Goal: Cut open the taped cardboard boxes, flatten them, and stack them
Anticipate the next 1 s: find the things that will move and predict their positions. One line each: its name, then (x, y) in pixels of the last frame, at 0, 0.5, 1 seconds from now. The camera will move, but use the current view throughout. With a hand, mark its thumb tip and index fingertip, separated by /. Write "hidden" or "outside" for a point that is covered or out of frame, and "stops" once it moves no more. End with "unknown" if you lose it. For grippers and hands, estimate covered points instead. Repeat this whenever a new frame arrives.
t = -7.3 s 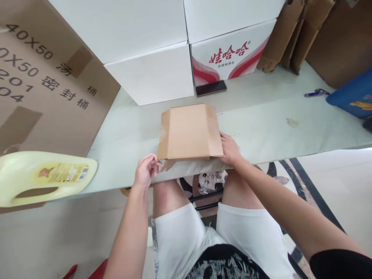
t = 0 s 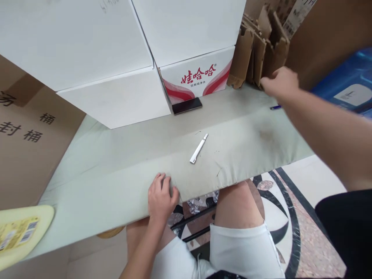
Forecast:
left hand: (171, 186)/(169, 178) (175, 189)/(174, 179) (146, 167)/(151, 168)
right hand: (263, 77)/(273, 83) (200, 163)/(198, 152) (199, 168)/(200, 158)

